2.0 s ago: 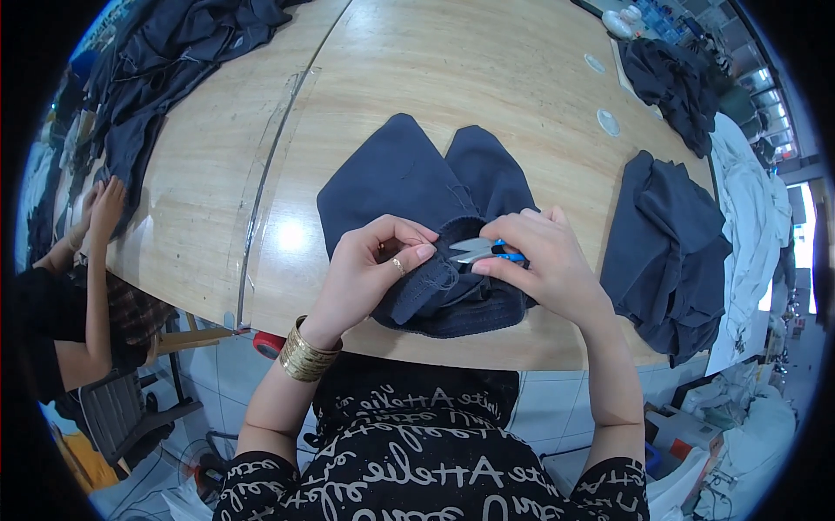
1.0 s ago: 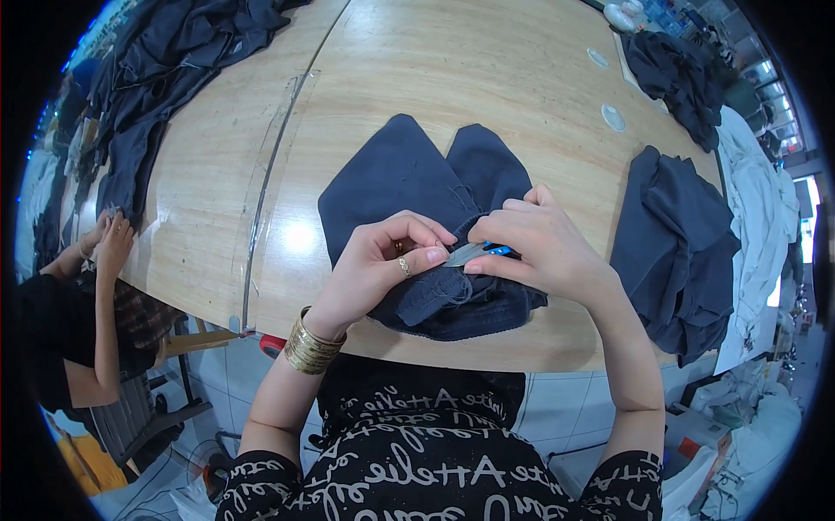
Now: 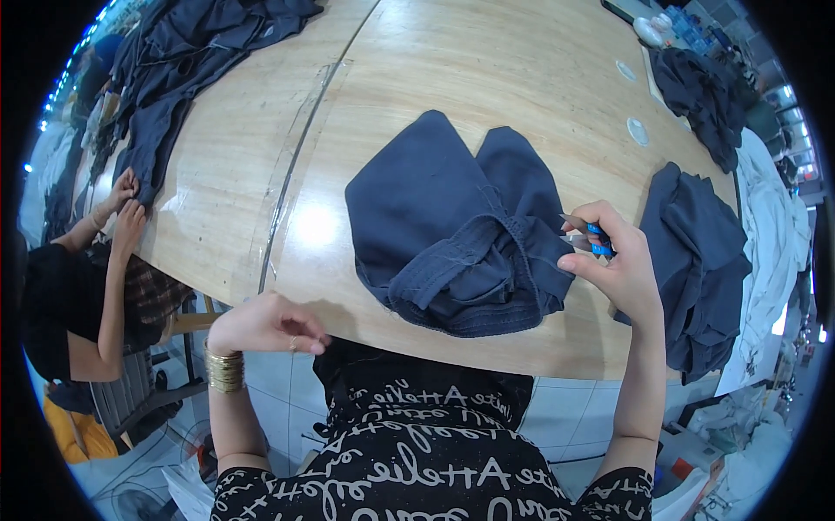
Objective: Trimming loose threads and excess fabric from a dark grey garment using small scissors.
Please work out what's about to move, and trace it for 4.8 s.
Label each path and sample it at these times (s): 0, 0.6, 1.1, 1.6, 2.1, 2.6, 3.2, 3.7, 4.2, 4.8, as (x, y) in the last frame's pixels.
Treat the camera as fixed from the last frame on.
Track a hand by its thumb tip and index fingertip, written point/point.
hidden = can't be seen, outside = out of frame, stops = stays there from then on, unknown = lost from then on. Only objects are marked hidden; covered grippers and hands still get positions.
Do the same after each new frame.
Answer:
dark grey shorts: (457, 232) (457, 232) (459, 228) (468, 225) (471, 225) (463, 229) (459, 225) (459, 220) (447, 226) (446, 214)
blue-handled thread snips: (590, 240) (587, 259) (568, 251) (566, 254) (551, 258) (568, 255) (510, 259) (556, 238) (567, 250) (528, 260)
left hand: (325, 347)/(315, 340) (303, 327)/(297, 328) (412, 219)/(410, 202) (474, 187)/(469, 183) (451, 154)/(444, 147) (401, 194)/(398, 192) (406, 242)/(406, 237) (456, 262)/(465, 224) (509, 283)/(509, 252) (499, 264)/(510, 231)
right hand: (553, 260)/(572, 229) (567, 259)/(573, 243) (562, 256)/(559, 237) (545, 255)/(554, 245) (527, 258)/(535, 247) (545, 251)/(553, 247) (490, 260)/(490, 243) (514, 241)/(514, 239) (527, 244)/(532, 238) (512, 258)/(521, 251)

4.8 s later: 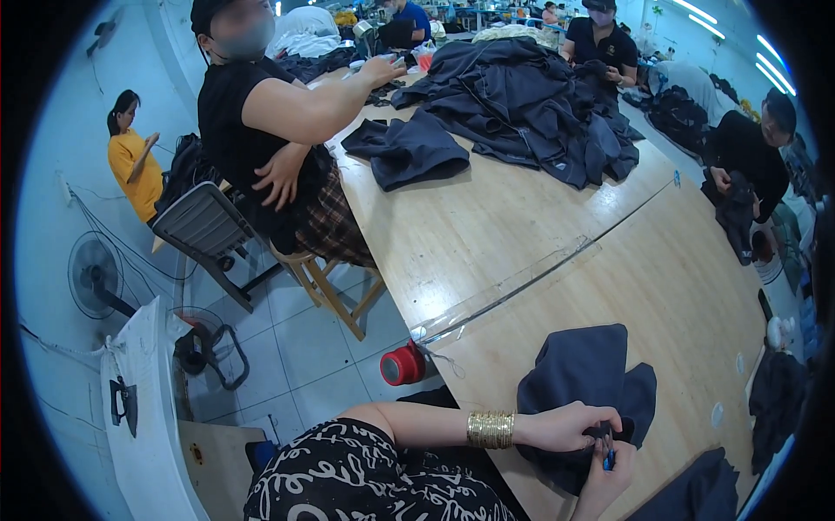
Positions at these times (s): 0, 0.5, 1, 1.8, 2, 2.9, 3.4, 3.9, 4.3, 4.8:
blue-handled thread snips: (608, 452) (609, 460) (599, 483) (601, 453) (605, 455) (600, 459) (601, 459) (609, 455) (600, 452) (604, 445)
left hand: (594, 443)/(615, 428) (597, 435)/(615, 421) (597, 414)/(624, 399) (587, 416)/(615, 398) (589, 416)/(616, 398) (587, 417)/(613, 400) (586, 420)/(607, 406) (575, 435)/(584, 425) (586, 421)/(580, 418) (587, 418)/(580, 417)
right hand: (600, 445)/(608, 444) (601, 444)/(606, 448) (571, 482)/(594, 465) (586, 454)/(612, 443) (587, 453)/(610, 445) (585, 458)/(612, 452) (586, 454)/(605, 448) (591, 458)/(621, 448) (585, 452)/(605, 453) (593, 447)/(615, 451)

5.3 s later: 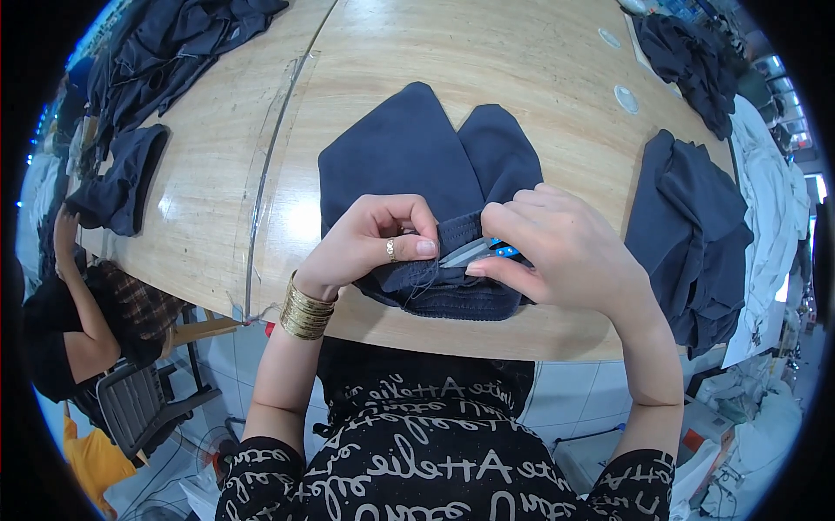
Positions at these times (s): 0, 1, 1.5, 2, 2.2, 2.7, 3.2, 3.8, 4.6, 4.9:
blue-handled thread snips: (484, 250) (477, 245) (490, 243) (484, 242) (483, 245) (479, 244) (472, 249) (481, 225) (472, 248) (476, 245)
left hand: (434, 245)/(430, 247) (439, 281)/(441, 254) (432, 245)/(426, 247) unknown
right hand: (480, 269)/(509, 243) (471, 267)/(500, 236) (482, 257)/(512, 234) (479, 260)/(508, 234) (478, 261)/(503, 236) (474, 261)/(500, 238) (469, 263)/(493, 240) (472, 244)/(505, 221) (467, 260)/(493, 243) (469, 260)/(494, 241)

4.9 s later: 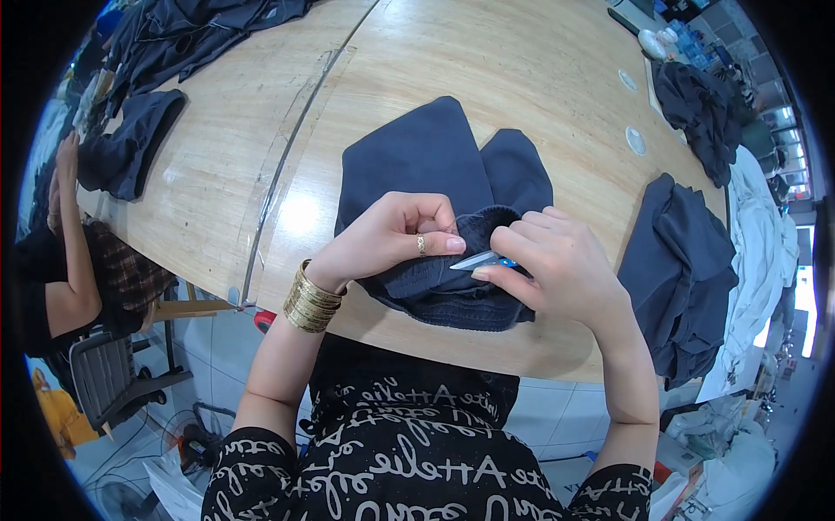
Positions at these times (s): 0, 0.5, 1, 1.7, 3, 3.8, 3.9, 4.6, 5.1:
blue-handled thread snips: (493, 259) (500, 249) (505, 251) (496, 256) (545, 250) (478, 281) (483, 257) (480, 240) (546, 234)
left hand: (461, 243)/(446, 249) (458, 243)/(435, 247) (456, 227)/(439, 237) (464, 234)/(442, 243) (349, 254)/(341, 202) (434, 280)/(452, 204) (429, 275)/(444, 209) (446, 259)/(439, 242) (432, 243)/(428, 234)
right hand: (484, 272)/(510, 257) (489, 263)/(519, 246) (494, 266)/(524, 248) (488, 275)/(516, 250) (509, 248)/(516, 237) (464, 267)/(460, 252) (462, 257)/(465, 245) (456, 246)/(471, 233) (508, 230)/(507, 226)

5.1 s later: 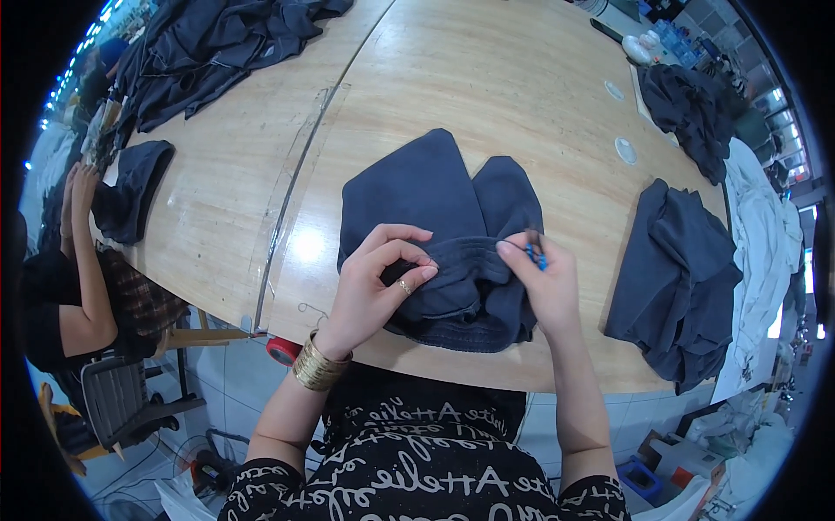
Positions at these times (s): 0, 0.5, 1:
blue-handled thread snips: (536, 251) (549, 263) (560, 275)
left hand: (427, 268)/(423, 259) (450, 286)/(447, 274) (446, 279)/(439, 274)
right hand: (500, 251)/(500, 247) (523, 260)/(516, 259) (544, 273)/(546, 250)

